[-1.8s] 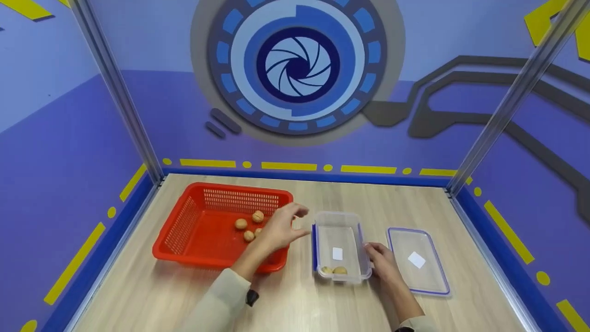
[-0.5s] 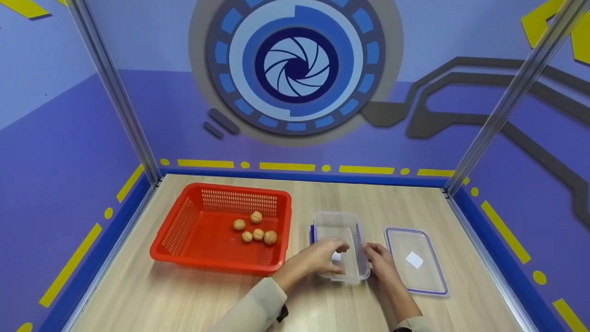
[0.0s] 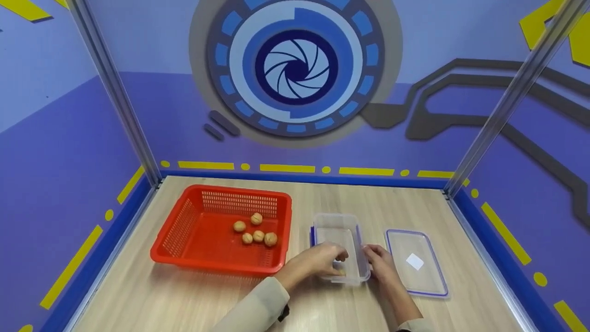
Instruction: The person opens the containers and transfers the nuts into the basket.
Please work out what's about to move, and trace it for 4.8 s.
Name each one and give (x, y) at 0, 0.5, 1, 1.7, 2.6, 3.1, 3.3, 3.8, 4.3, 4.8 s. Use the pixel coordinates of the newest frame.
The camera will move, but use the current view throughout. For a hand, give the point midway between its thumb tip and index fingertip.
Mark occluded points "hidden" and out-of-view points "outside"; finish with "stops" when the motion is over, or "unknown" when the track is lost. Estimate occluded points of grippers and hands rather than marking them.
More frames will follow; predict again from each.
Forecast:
light brown walnut: (340, 272) (340, 272) (340, 271) (341, 268) (341, 251) (314, 227) (302, 218) (273, 207) (268, 212) (268, 215)
left hand: (347, 269) (345, 272) (345, 273) (347, 270) (348, 254) (321, 228) (308, 220) (279, 209) (272, 214) (273, 216)

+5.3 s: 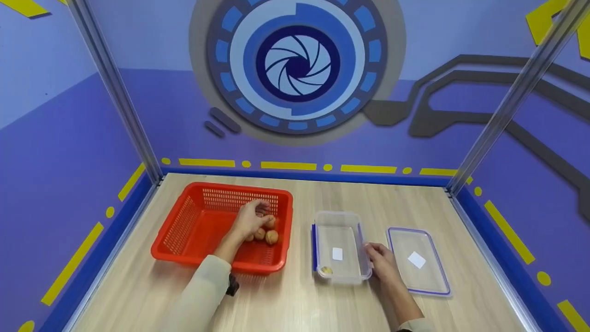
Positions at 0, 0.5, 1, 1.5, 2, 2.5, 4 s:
light brown walnut: (326, 270) (326, 270) (326, 270) (326, 270) (326, 270) hidden (338, 258)
left hand: (274, 213) (291, 207) (321, 219) (335, 241) (338, 260) (337, 267) (346, 260)

